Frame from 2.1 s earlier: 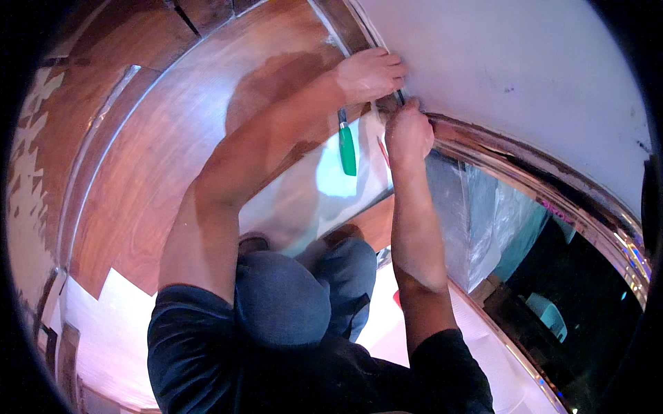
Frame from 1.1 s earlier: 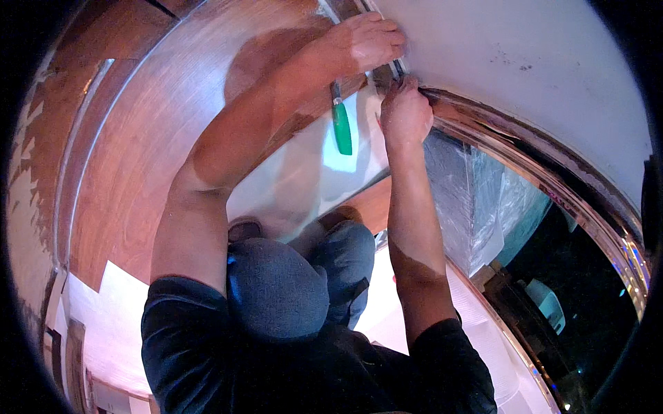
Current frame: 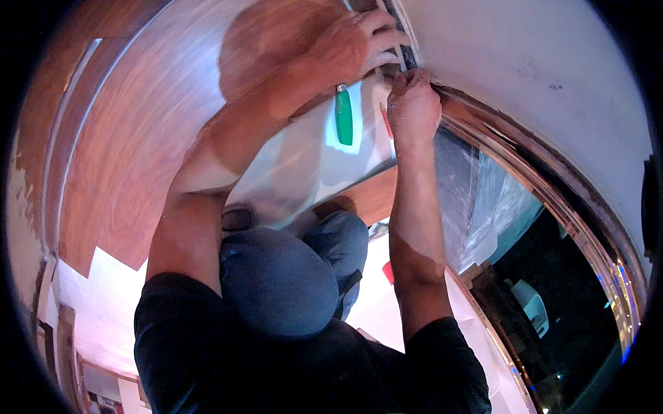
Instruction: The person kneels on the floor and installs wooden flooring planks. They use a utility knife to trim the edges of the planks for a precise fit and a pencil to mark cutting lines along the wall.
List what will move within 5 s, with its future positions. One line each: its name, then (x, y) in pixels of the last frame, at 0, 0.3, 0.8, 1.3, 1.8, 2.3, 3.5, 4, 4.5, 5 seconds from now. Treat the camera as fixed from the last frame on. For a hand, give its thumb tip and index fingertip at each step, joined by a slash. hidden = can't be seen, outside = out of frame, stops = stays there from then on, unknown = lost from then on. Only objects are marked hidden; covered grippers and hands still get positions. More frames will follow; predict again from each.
long wooden floor plank: (212, 129) (212, 129) (212, 129) (212, 129) (212, 129) (212, 129) (212, 129) (212, 129) (203, 128) (198, 137)
small dark flooring strip: (407, 55) (410, 56) (410, 59) (402, 59) (380, 56) outside hidden hidden hidden hidden
left hand: (399, 56)/(398, 43) (385, 52)/(400, 44) (390, 47)/(404, 44) (392, 44)/(405, 43) (397, 35)/(390, 36) outside/(366, 3) (218, 175)/(215, 148) (139, 235)/(121, 232) (124, 240)/(119, 249) (113, 237)/(115, 237)
right hand: (403, 77)/(410, 81) (403, 75)/(411, 79) (404, 89)/(417, 83) (408, 65)/(390, 57) (411, 66)/(390, 57) (409, 96)/(387, 90) (357, 199)/(358, 194) (351, 160)/(361, 149) (325, 118)/(340, 112) (315, 68)/(330, 76)

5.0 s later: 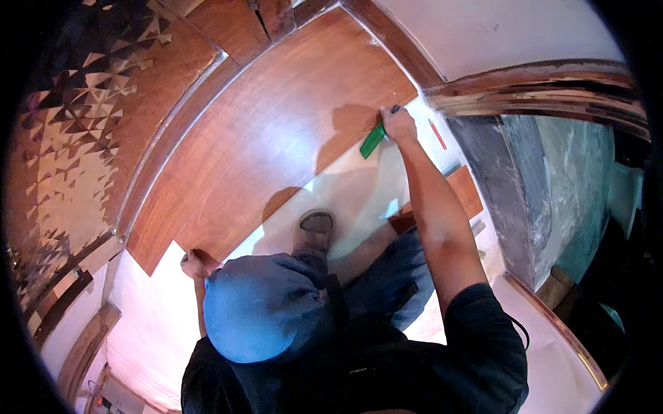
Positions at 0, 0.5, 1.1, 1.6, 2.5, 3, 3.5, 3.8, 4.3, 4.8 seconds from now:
long wooden floor plank: (292, 160) (301, 157) (305, 151) stops
small dark flooring strip: hidden hidden hidden (278, 170) (279, 170) (291, 172) (303, 174) (310, 176) (308, 172) hidden
left hand: (191, 245)/(193, 248) (198, 250)/(195, 255) (192, 229)/(181, 230) (282, 168)/(284, 157) (285, 167)/(287, 158) (320, 184)/(314, 165) (321, 183)/(314, 165) (321, 184)/(313, 166) (319, 177)/(312, 163) (417, 75)/(406, 77)
right hand: (382, 104)/(395, 113) (387, 105)/(399, 116) (407, 109)/(415, 124) (430, 69)/(423, 70) (389, 135)/(398, 124) (348, 91)/(353, 88) (379, 72)/(392, 72) (382, 109)/(391, 109) (396, 157)/(401, 159) (394, 160)/(398, 161)

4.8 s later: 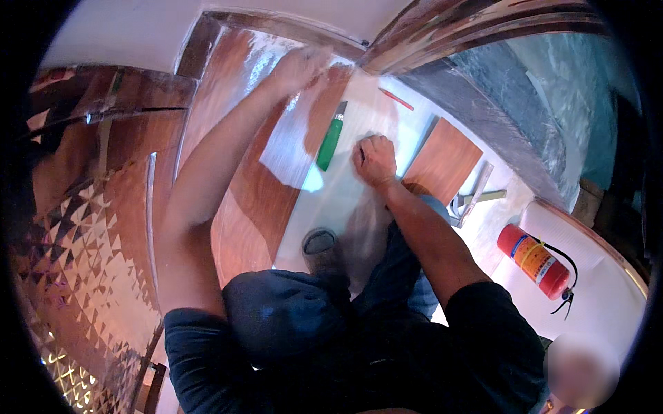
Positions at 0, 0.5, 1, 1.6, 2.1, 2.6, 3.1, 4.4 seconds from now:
long wooden floor plank: (269, 166) (269, 166) (282, 168) (284, 173) (283, 174) (283, 169) (278, 176) (258, 190)
left hand: (331, 56)/(325, 61) (342, 36)/(335, 47) (344, 43)/(339, 50) (344, 41)/(342, 43) (344, 41)/(342, 39) (339, 68)/(345, 44) (324, 34)/(327, 34) (317, 83)/(314, 78)
right hand: (361, 149)/(365, 148) (358, 149)/(363, 144) (336, 96)/(340, 104) (343, 105)/(348, 114) (350, 110)/(352, 108) (354, 79)/(361, 101) (360, 76)/(366, 99) (368, 80)/(370, 94)

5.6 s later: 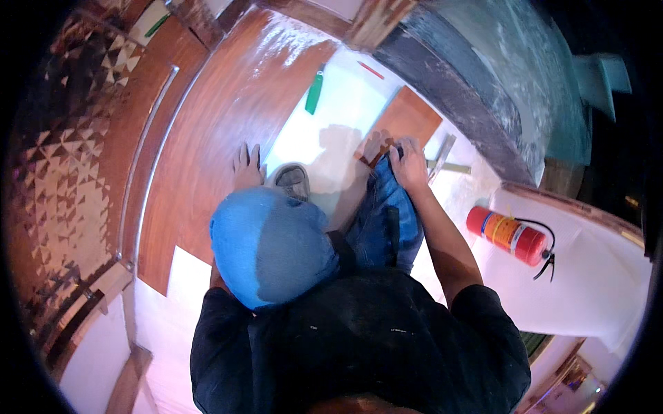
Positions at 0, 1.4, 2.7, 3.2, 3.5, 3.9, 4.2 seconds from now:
green utility knife: (315, 90) (315, 90) (315, 90) (315, 90) (334, 89) (344, 111) (341, 108)
medium-length wooden floor plank: hidden (248, 335) (231, 307) stops
left hand: (266, 164)/(258, 145) (258, 298)/(245, 298) (255, 289)/(252, 283) (236, 269)/(234, 272) (240, 249)/(235, 252) (220, 244)/(205, 249) (219, 242)/(207, 245)
right hand: (395, 149)/(399, 142) (438, 137)/(434, 144) (451, 146)/(455, 141) (337, 77)/(357, 70) (331, 87)/(351, 77) (341, 116)/(353, 104) (309, 109)/(317, 92)

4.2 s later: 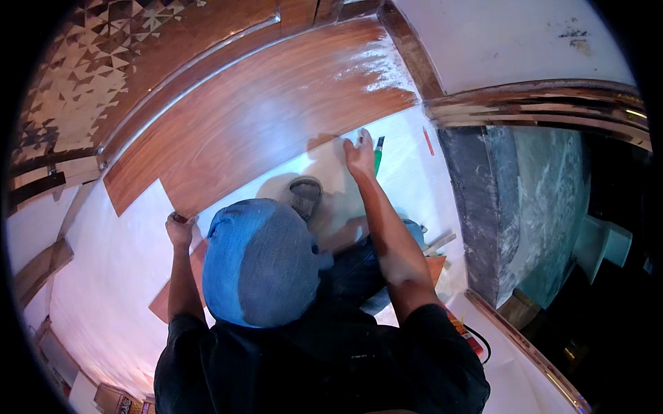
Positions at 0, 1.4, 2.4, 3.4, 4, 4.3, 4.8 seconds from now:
green utility knife: (377, 156) (389, 162) (430, 180) (420, 174) (422, 187) stops
medium-length wooden floor plank: (184, 285) (184, 285) (184, 285) (183, 325) (49, 240) (266, 171) (375, 197)
left hand: (196, 216)/(183, 212) (202, 213)/(192, 209) (202, 247)/(194, 245) (166, 256)/(168, 260) unknown
right hand: (349, 141)/(364, 129) (382, 171)/(398, 161) (386, 186)/(402, 176) (410, 181)/(419, 185) (363, 179)/(369, 173) (324, 178)/(308, 161) (392, 182)/(387, 173)

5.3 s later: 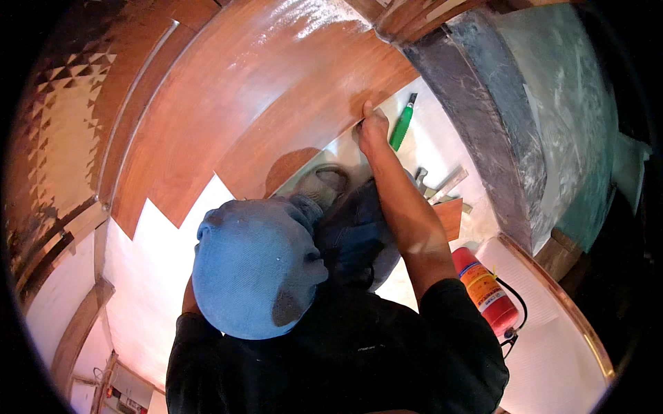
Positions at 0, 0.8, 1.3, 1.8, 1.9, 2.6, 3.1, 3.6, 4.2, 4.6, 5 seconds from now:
red pencil: hidden hidden hidden hidden hidden hidden hidden hidden hidden (420, 98) (383, 91)
medium-length wooden floor plank: (311, 124) (326, 100) (324, 99) (311, 122) (307, 127) (311, 119) (327, 112) (345, 101) (356, 85) (333, 99) (331, 103)
left hand: (298, 236)/(296, 206) (335, 185)/(341, 174) (337, 160)/(328, 142) (244, 188)/(253, 209) (242, 190)/(250, 214) (244, 198)/(248, 213) (248, 150)/(248, 138) (331, 150)/(346, 116) (325, 141)/(339, 103) (334, 146)/(340, 113) (360, 81)/(363, 57)
right hand: (366, 103)/(360, 105) (364, 108)/(359, 113) (368, 113)/(363, 114) (375, 103)/(373, 107) (374, 102)/(369, 107) (369, 108)/(365, 115) (363, 102)/(365, 122) (359, 105)/(364, 123) (396, 91)/(400, 83) (403, 124)/(410, 109) (370, 117)/(378, 101)

